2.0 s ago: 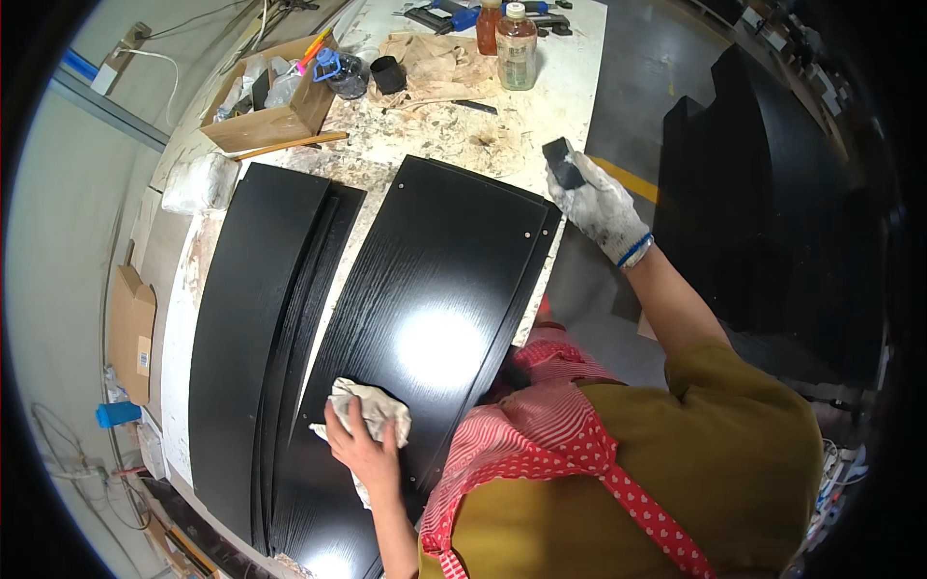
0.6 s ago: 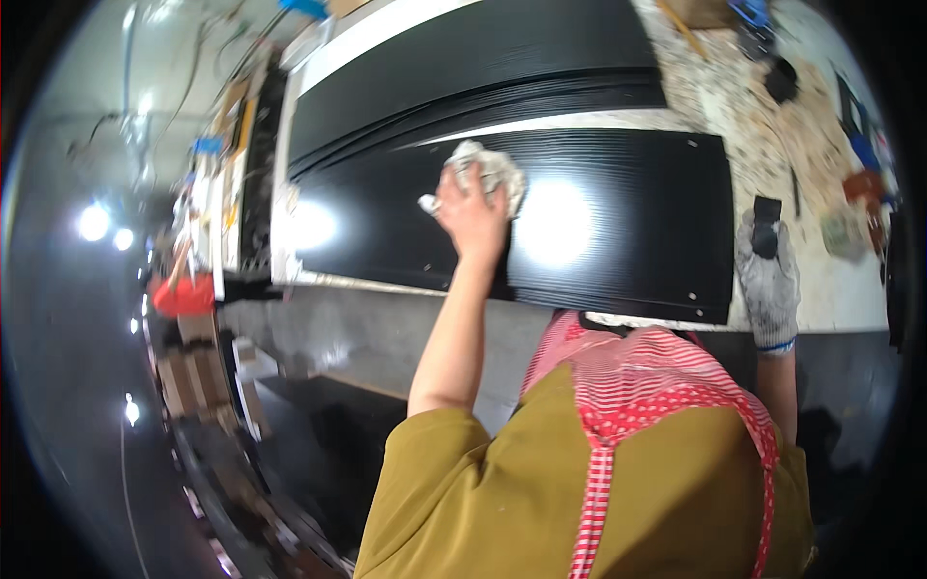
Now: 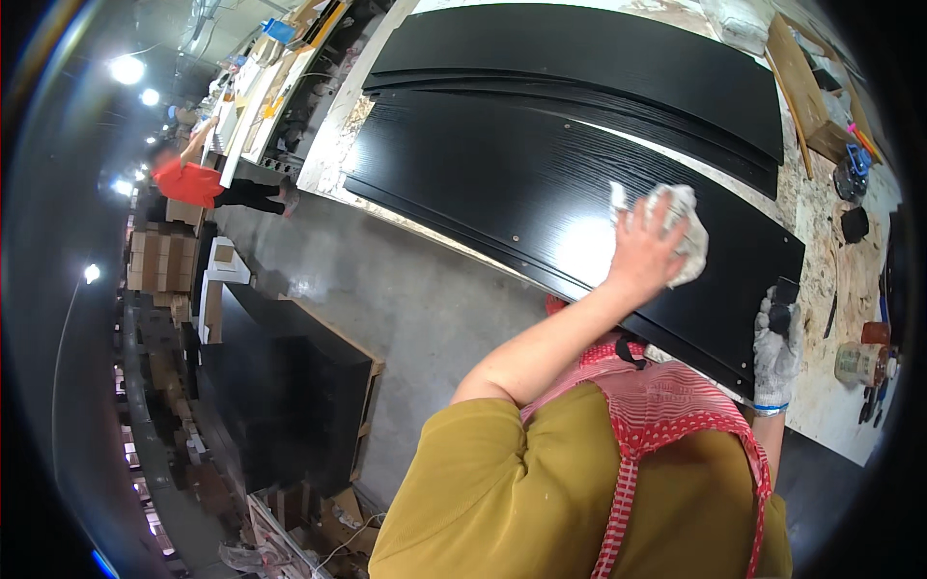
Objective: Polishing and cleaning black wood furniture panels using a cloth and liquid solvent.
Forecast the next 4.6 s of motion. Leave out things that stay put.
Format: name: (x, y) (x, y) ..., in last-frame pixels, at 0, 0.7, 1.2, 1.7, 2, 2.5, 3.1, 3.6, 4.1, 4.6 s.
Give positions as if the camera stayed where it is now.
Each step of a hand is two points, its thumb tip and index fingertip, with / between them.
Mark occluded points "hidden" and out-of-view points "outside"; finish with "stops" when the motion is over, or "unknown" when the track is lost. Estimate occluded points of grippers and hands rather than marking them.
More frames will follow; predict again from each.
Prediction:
stained white cloth: (672, 232) (373, 131) (357, 155) (452, 106) (583, 190) (601, 196) (596, 192) (600, 189) (609, 194) (438, 144)
black sanding block: (782, 305) (809, 332) (800, 329) (802, 329) (814, 364) (816, 274) (780, 353) (781, 332) (761, 420) (731, 380)
black wood panel: (579, 217) (564, 212) (587, 239) (587, 232) (589, 223) stops
left hand: (675, 258)/(680, 218) (370, 127)/(359, 119) (353, 145)/(341, 144) (448, 98)/(445, 81) (585, 199)/(597, 171) (603, 192)/(612, 169) (596, 189)/(604, 166) (601, 185)/(608, 162) (619, 184)/(623, 161) (457, 128)/(455, 114)
right hand: (798, 312)/(785, 288) (819, 341)/(821, 320) (812, 340)/(806, 320) (813, 341)/(804, 316) (819, 380)/(821, 360) (806, 273)/(815, 255) (773, 363)/(785, 339) (771, 350)/(786, 321) (744, 423)/(770, 413) (717, 374)/(744, 375)

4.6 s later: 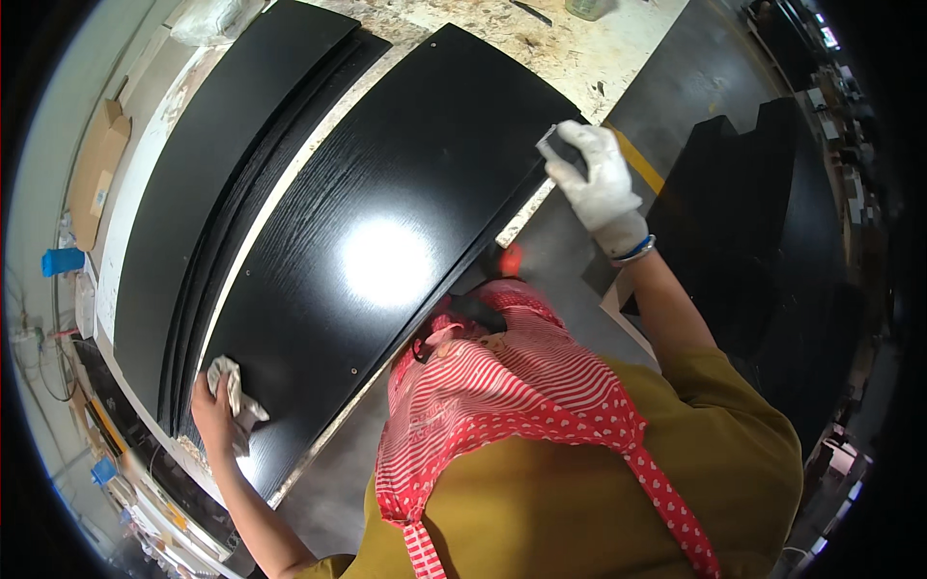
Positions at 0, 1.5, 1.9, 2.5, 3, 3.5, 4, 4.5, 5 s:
stained white cloth: (235, 397) (225, 445) (227, 440) (274, 474) (285, 448) (274, 452) (289, 440) (274, 444) (252, 414)
black sanding block: (562, 151) (308, 465) (259, 497) (309, 400) (281, 383) (184, 424) (191, 377) (340, 113) (481, 7)
left hand: (222, 373)/(209, 367) (218, 435)/(202, 423) (221, 427)/(204, 413) (279, 476)/(261, 469) (296, 447)/(271, 432) (306, 438)/(277, 423) (301, 438)/(276, 423) (284, 445)/(258, 431) (252, 415)/(223, 406)
right hand: (550, 166)/(561, 133) (318, 468)/(299, 461) (275, 503)/(261, 501) (292, 402)/(294, 369) (257, 381)/(258, 347) (186, 431)/(184, 416) (200, 381)/(199, 372) (334, 126)/(348, 113) (461, 0)/outside

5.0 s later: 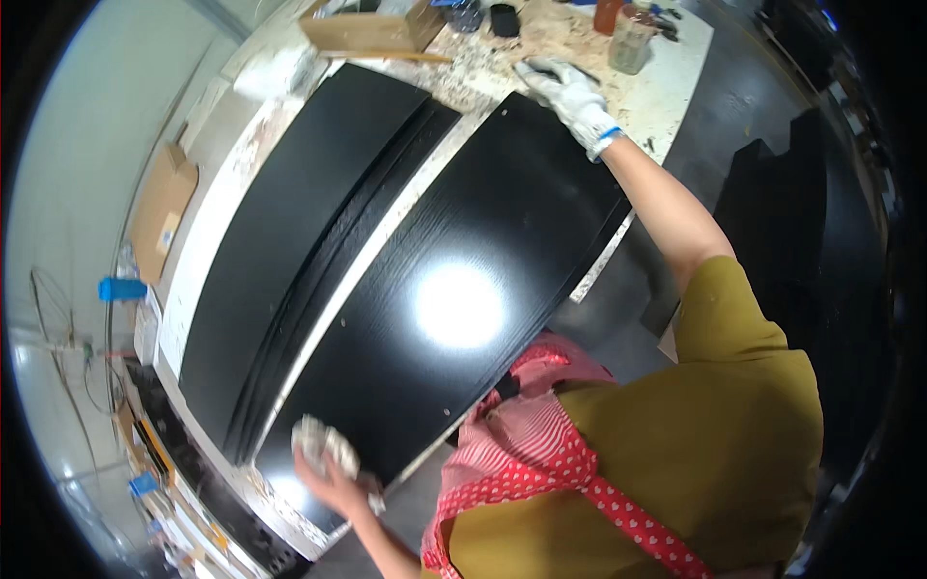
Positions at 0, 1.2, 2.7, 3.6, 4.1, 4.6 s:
stained white cloth: (330, 452) (275, 469) (277, 380) (445, 495) (379, 422) (310, 409)
black sanding block: (539, 75) (546, 112) (546, 106) (488, 196) (507, 169) (524, 157)
black wood panel: (435, 311) (409, 347) (518, 325) stops
black wood panel: (282, 224) (282, 224) (328, 209) (409, 320) (398, 309) (398, 309)
left hand: (331, 452)/(301, 443) (255, 446)/(251, 451) (265, 352)/(267, 362) (413, 464)/(421, 462) (399, 405)/(384, 390) (310, 418)/(291, 396)
right hand: (521, 71)/(525, 66) (536, 103)/(534, 92) (538, 98)/(542, 90) (486, 191)/(465, 186) (503, 167)/(493, 148) (516, 148)/(507, 132)

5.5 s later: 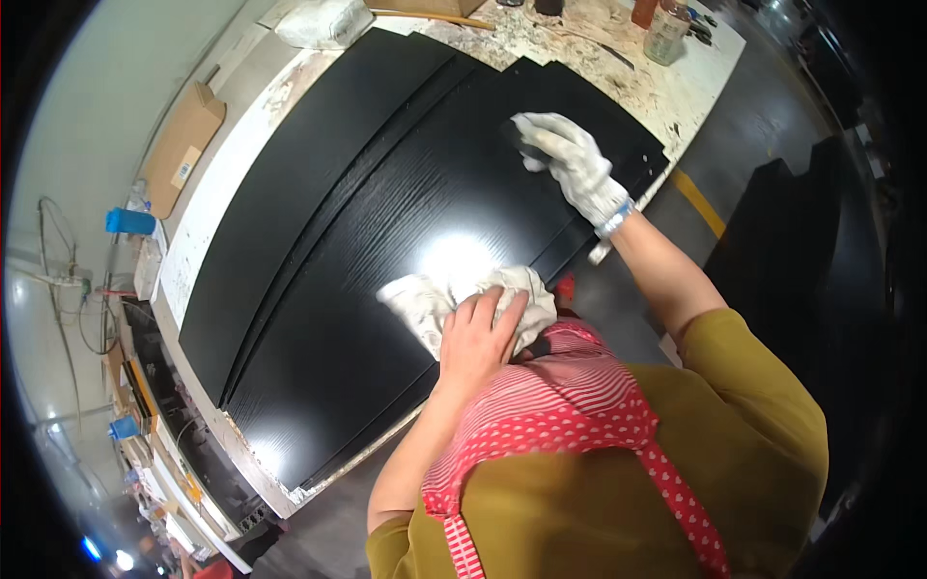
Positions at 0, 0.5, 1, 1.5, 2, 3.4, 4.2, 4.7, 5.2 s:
stained white cloth: (471, 304) (432, 181) (534, 103) (403, 177) (427, 151) (423, 146) (429, 136) (261, 296) (264, 358)
black sanding block: (527, 143) (636, 112) (655, 111) (628, 104) (579, 49) (680, 142) (625, 194) (587, 237) (552, 261)
black wood panel: (406, 261) (406, 261) (406, 261) (419, 266) (438, 275) (426, 240) stops
left hand: (441, 331)/(438, 295) (462, 193)/(454, 162) (555, 118)/(548, 91) (424, 172)/(387, 152) (447, 157)/(409, 136) (440, 145)/(402, 130) (443, 130)/(409, 115) (260, 286)/(247, 269) (273, 360)/(247, 332)
right hand: (537, 126)/(527, 120) (656, 109)/(638, 101) (671, 115)/(654, 103) (648, 104)/(629, 95) (578, 56)/(564, 41) (674, 159)/(677, 129) (617, 214)/(628, 177) (579, 251)/(589, 221) (546, 277)/(553, 249)

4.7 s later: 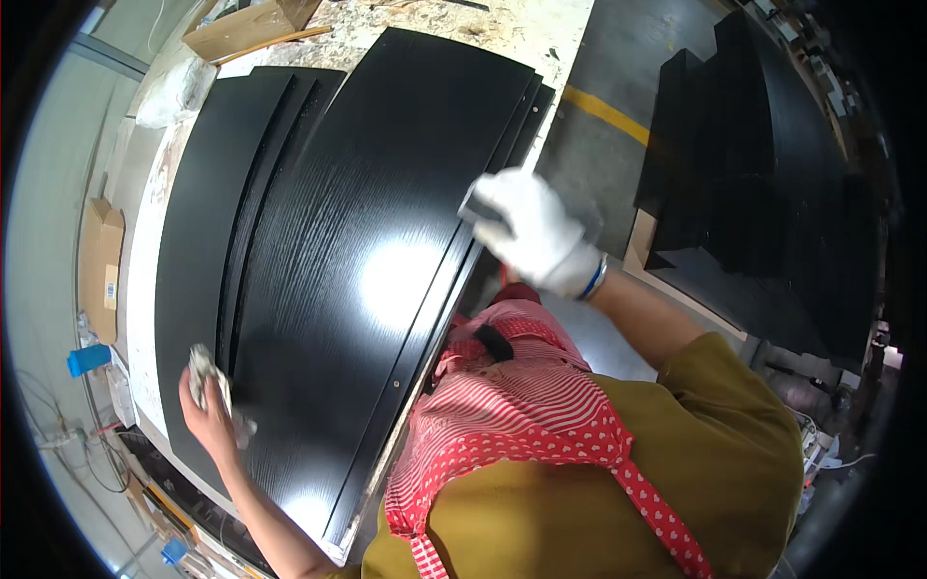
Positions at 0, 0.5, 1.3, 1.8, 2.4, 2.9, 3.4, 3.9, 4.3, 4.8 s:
stained white cloth: (211, 388) (246, 439) (247, 426) (254, 440) (255, 447) (314, 467) (313, 453) (320, 456) (320, 457) (318, 464)
black sanding block: (482, 208) (454, 250) (393, 405) (339, 512) (319, 542) (283, 538) (300, 535) (208, 472) (225, 458) (242, 310)
left hand: (205, 380)/(189, 368) (254, 438)/(221, 422) (256, 422)/(221, 406) (259, 440)/(228, 416) (267, 450)/(233, 425) (333, 470)/(306, 456) (353, 464)/(322, 445) (359, 465)/(321, 454) (363, 461)/(327, 444) (353, 473)/(320, 456)
right hand: (481, 227)/(478, 192) (455, 268)/(449, 238) (395, 414)/(387, 396) (353, 510)/(338, 502) (338, 548)/(326, 543) (286, 531)/(274, 539) (309, 532)/(311, 532) (214, 478)/(208, 468) (229, 466)/(225, 451) (244, 318)/(249, 305)

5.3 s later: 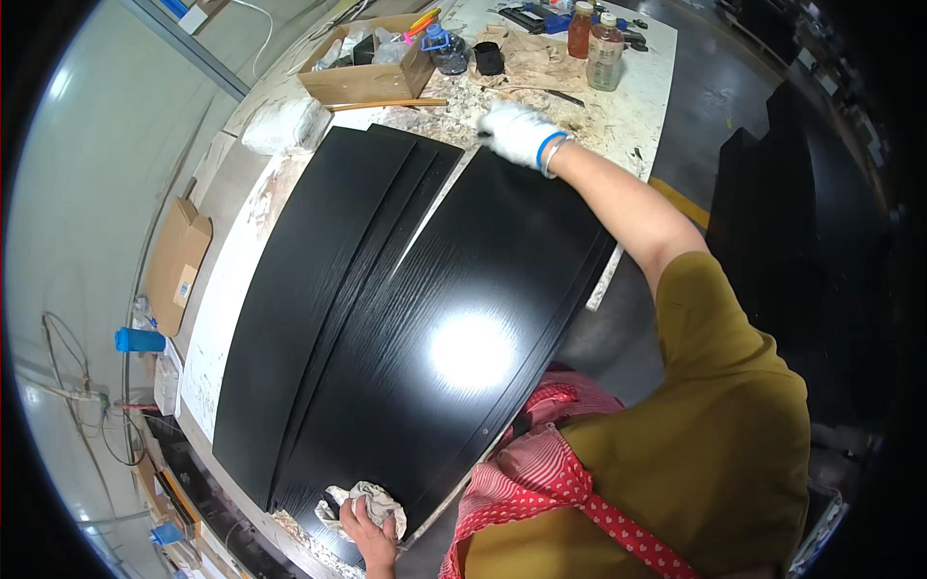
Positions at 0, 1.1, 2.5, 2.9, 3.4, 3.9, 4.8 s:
stained white cloth: (365, 510) (304, 477) (339, 491) (402, 315) (411, 322) (413, 323) (405, 318)
black sanding block: (487, 135) (619, 80) (576, 128) (537, 99) (538, 127) (519, 117) (633, 164)
black wood panel: (435, 333) (446, 257) (456, 296) (471, 278) (482, 274) stops
left hand: (388, 515)/(361, 497) (302, 474)/(261, 440) (316, 433)/(299, 433) (375, 299)/(348, 295) (382, 314)/(353, 302) (381, 311)/(353, 302) (377, 301)/(349, 297)
right hand: (488, 137)/(486, 134) (633, 60)/(635, 50) (586, 120)/(569, 110) (534, 105)/(523, 101) (546, 137)/(526, 126) (527, 128)/(504, 116) (641, 172)/(617, 157)

